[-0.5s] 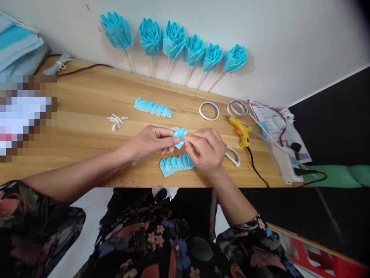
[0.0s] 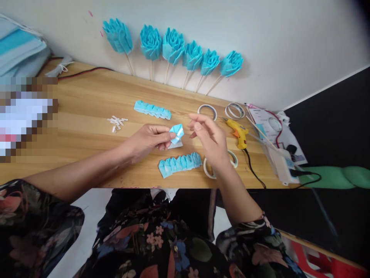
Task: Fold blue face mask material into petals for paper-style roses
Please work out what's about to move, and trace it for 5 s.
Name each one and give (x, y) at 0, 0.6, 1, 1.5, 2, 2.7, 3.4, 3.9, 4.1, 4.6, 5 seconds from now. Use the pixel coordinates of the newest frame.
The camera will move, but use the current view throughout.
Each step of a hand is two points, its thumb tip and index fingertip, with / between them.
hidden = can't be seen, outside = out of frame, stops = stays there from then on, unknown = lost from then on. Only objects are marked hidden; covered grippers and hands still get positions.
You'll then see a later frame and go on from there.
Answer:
folded blue mask petal: (177, 133) (173, 129) (174, 129) (176, 124) (174, 128) (174, 124) (175, 129) (174, 131) (176, 130) (175, 125) (172, 126)
left hand: (180, 136)/(172, 144) (177, 134)/(169, 139) (179, 131)/(171, 138) (178, 129)/(169, 134) (175, 127)/(169, 133) (174, 126)/(167, 128) (176, 132)/(169, 136) (177, 135)/(168, 139) (177, 133)/(171, 138) (176, 129)/(171, 133) (175, 129)/(168, 131)
right hand: (195, 126)/(187, 117) (180, 120)/(172, 114) (179, 123)/(176, 113) (180, 126)/(176, 111) (176, 129)/(173, 116) (179, 126)/(176, 115) (178, 127)/(175, 115) (176, 129)/(173, 117) (178, 126)/(176, 116) stops

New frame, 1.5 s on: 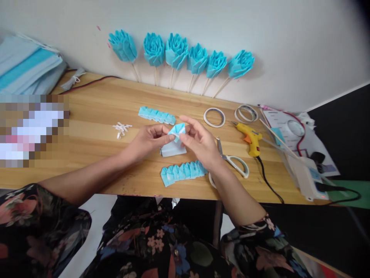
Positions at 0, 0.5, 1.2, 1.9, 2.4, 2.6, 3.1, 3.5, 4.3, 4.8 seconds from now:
folded blue mask petal: (178, 131) (177, 135) (176, 131) (177, 136) (177, 138) (178, 137) (177, 132) (174, 133) (175, 131) (179, 123)
left hand: (179, 137)/(171, 142) (177, 135)/(171, 140) (175, 134)/(169, 135) (178, 140)/(171, 144) (179, 143)/(170, 147) (179, 140)/(173, 145) (178, 136)/(173, 140) (177, 136)/(171, 138) (176, 130)/(168, 134) (180, 117)/(174, 117)
right hand: (182, 133)/(178, 118) (178, 136)/(176, 122) (181, 133)/(178, 121) (180, 134)/(178, 122) (178, 137)/(176, 124) (180, 134)/(179, 122) (180, 133)/(177, 122) (180, 132)/(177, 123) (178, 135)/(180, 140) (185, 128)/(184, 134)

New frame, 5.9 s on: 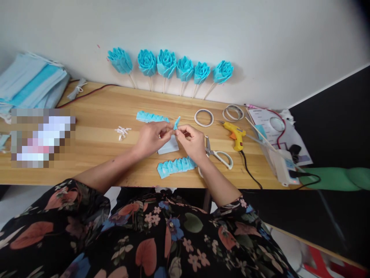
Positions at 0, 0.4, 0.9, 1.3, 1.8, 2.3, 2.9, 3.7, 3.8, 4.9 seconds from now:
left hand: (172, 130)/(173, 131) (170, 130)/(172, 132) (156, 117)/(155, 123) unknown
right hand: (176, 131)/(175, 134) (176, 131)/(175, 134) (183, 125)/(182, 129) (180, 127)/(180, 131) (176, 130)/(177, 135) (188, 114)/(182, 121) (175, 125)/(178, 131) stops

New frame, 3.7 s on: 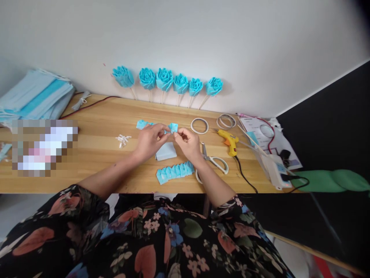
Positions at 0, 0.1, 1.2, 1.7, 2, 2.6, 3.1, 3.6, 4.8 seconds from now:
left hand: (167, 133)/(169, 133) (168, 133)/(169, 132) (164, 130)/(166, 132) (119, 133)/(118, 139) (119, 136)/(118, 136) (169, 133)/(166, 135) (170, 134)/(167, 137) (158, 132)/(163, 134) (156, 134)/(160, 136)
right hand: (174, 133)/(177, 139) (174, 133)/(176, 139) (175, 133)/(177, 138) (175, 132)/(177, 137) (175, 132)/(177, 137) (175, 133)/(175, 138) (180, 128)/(179, 132) (182, 128)/(181, 130) (170, 126)/(169, 129)

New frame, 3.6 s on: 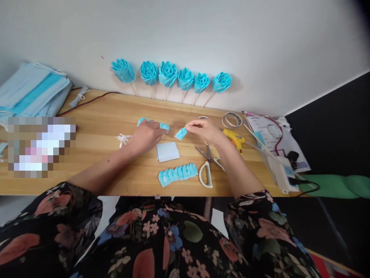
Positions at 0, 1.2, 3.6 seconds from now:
folded blue mask petal: (181, 134) (169, 131) (170, 130)
wooden stick: (262, 143) (262, 143) (273, 110)
blue and white mask scrap: (260, 138) (260, 138) (260, 108)
right hand: (186, 128)/(185, 129) (173, 125)/(172, 128) (258, 115)/(254, 112)

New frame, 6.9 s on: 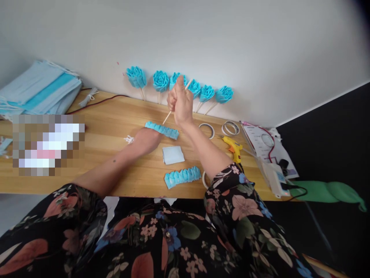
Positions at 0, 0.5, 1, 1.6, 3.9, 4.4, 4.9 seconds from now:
wooden stick: (177, 102) (170, 109) (169, 108) (163, 108) (218, 92) (272, 123) hidden
left hand: (158, 136)/(161, 136) (153, 132)/(154, 134) (152, 134)/(155, 136) (147, 132)/(152, 135) (143, 129)/(146, 129) unknown
right hand: (181, 80)/(175, 103) (168, 88)/(168, 108) (171, 78)/(169, 101) (166, 86)/(162, 105) (212, 89)/(211, 101) (265, 123)/(260, 125) (225, 128)/(223, 124)

